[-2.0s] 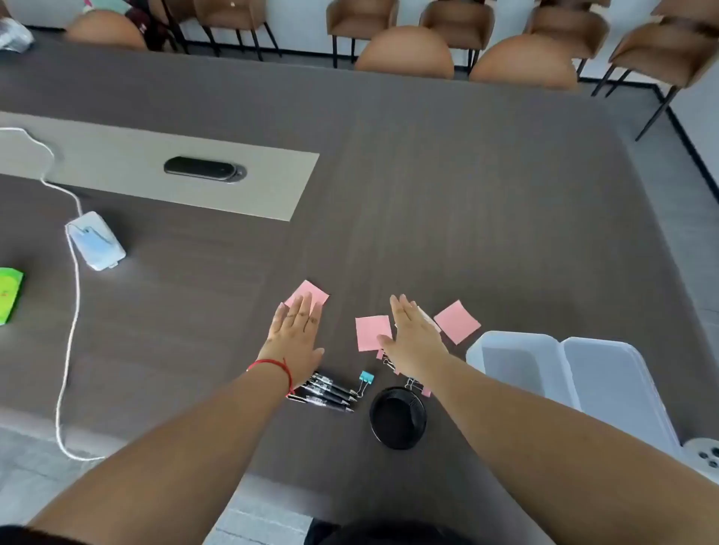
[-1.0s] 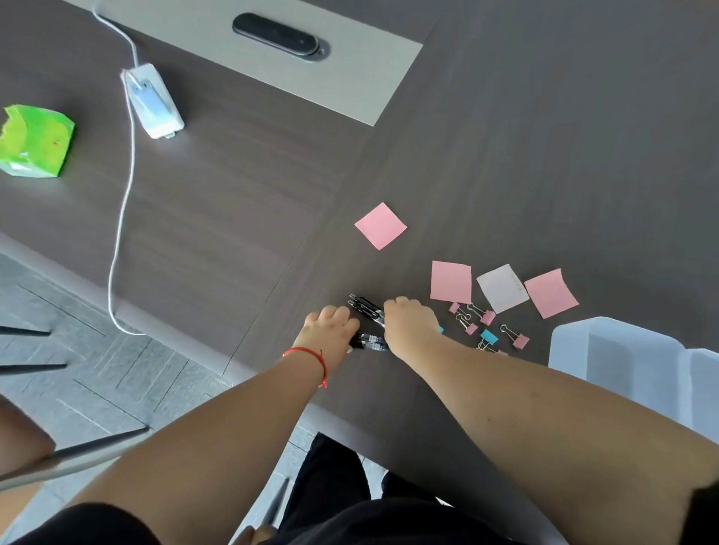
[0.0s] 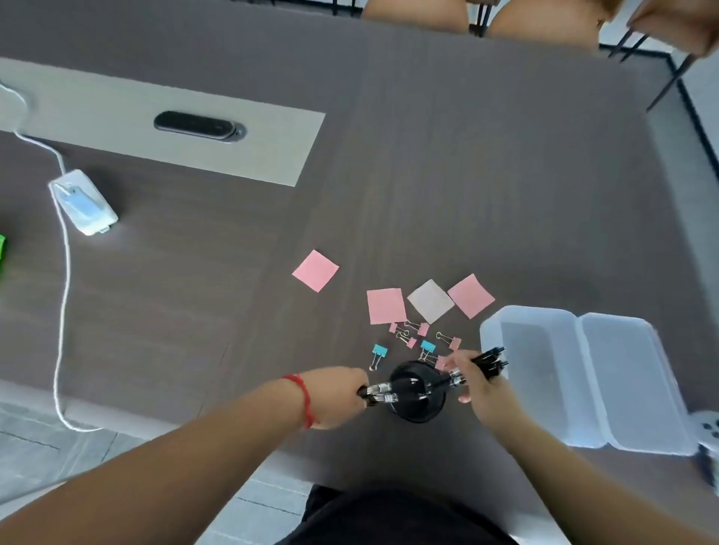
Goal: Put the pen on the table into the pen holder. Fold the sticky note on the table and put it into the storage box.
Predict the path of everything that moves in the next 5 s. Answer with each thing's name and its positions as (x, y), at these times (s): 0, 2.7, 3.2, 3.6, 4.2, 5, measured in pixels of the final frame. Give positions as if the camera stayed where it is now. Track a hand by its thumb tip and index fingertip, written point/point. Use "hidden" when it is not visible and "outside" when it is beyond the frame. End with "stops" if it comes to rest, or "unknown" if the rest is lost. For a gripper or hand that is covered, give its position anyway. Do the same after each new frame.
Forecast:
bunch of black pens: (470, 367) (397, 399) stops
bunch of black pens: (384, 392) (433, 398) stops
pink sticky note: (316, 271) (337, 262) (381, 303) (370, 308) (375, 297) (502, 298)
pink sticky note: (386, 306) (386, 306) (401, 306) (386, 304) (387, 296) (509, 295)
pale pink sticky note with writing: (430, 301) (464, 284) (470, 306) (469, 306) (402, 297) (511, 309)
pink sticky note: (471, 296) (471, 296) (466, 291) (464, 294) (406, 280) (518, 287)
left hand: (360, 395)/(356, 397) (344, 273)/(339, 276) (391, 311)/(376, 302) (376, 309)/(353, 306) (378, 301)/(373, 300) (512, 303)/(515, 293)
right hand: (454, 354)/(440, 366) (471, 278)/(473, 275) (475, 300)/(487, 279) (484, 297)/(479, 291) (417, 288)/(415, 291) (520, 298)/(523, 289)

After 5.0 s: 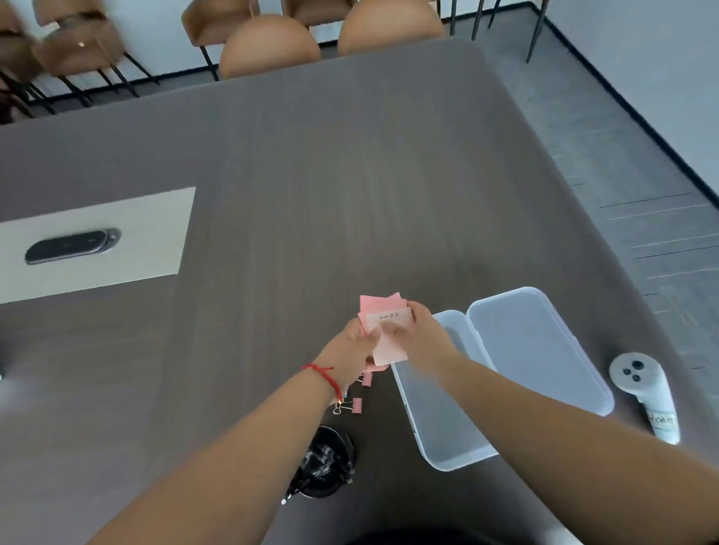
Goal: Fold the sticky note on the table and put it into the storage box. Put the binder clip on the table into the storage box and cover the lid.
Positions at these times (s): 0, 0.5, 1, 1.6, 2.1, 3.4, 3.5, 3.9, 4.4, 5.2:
pink sticky note: (377, 326) (424, 346) (406, 355) (416, 342) stops
pink sticky note: (380, 323) (427, 345) (407, 354) (417, 340) (422, 337) stops
pale pink sticky note with writing: (389, 335) (431, 360) (412, 369) (424, 349) stops
pink sticky note: (383, 312) (431, 340) (411, 350) (421, 335) stops
left hand: (378, 333)/(384, 319) (421, 359)/(421, 346) (394, 340)/(395, 336) (351, 326)/(358, 326) (295, 434)/(290, 377) (310, 390)/(312, 385) (312, 390)/(313, 383) (313, 377)/(308, 379) (431, 389)/(436, 384) (348, 330)/(344, 334)
right hand: (389, 323)/(395, 309) (443, 351)/(446, 333) (413, 361)/(419, 344) (430, 318)/(448, 316) (339, 388)/(324, 345) (345, 391)/(344, 383) (347, 391)/(347, 385) (351, 360)/(351, 365) (452, 387)/(450, 391) (373, 344)/(367, 321)

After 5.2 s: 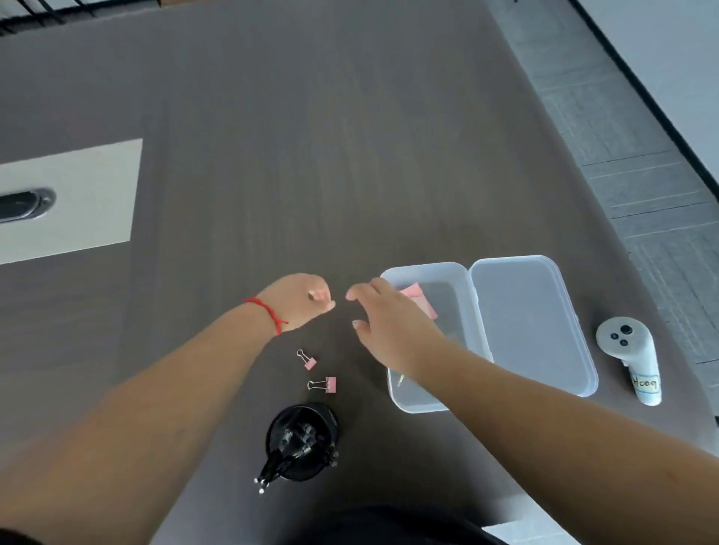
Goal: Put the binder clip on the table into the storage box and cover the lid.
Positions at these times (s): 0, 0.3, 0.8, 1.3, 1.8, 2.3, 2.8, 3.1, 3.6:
pink binder clip: (309, 362) (309, 364) (311, 330) hidden hidden hidden hidden hidden hidden
pink binder clip: (329, 384) (330, 385) (347, 328) hidden hidden hidden hidden hidden hidden
translucent storage box lid: (532, 326) (532, 326) (532, 326) (532, 326) (532, 326) (532, 326) (551, 325) (506, 325) (445, 333)
left hand: (330, 302)/(325, 306) (301, 371)/(306, 349) (303, 330)/(296, 336) (418, 336)/(423, 330) (418, 328)/(423, 324) (393, 312)/(373, 300) (405, 321)/(397, 333) (394, 322)/(395, 336) (380, 345)/(391, 351)
right hand: (358, 318)/(350, 293) (332, 384)/(324, 363) (343, 325)/(345, 321) (457, 358)/(450, 345) (450, 344)/(442, 328) (540, 326)/(557, 292) (585, 303)/(600, 267) (485, 303)/(496, 257) (403, 354)/(398, 327)

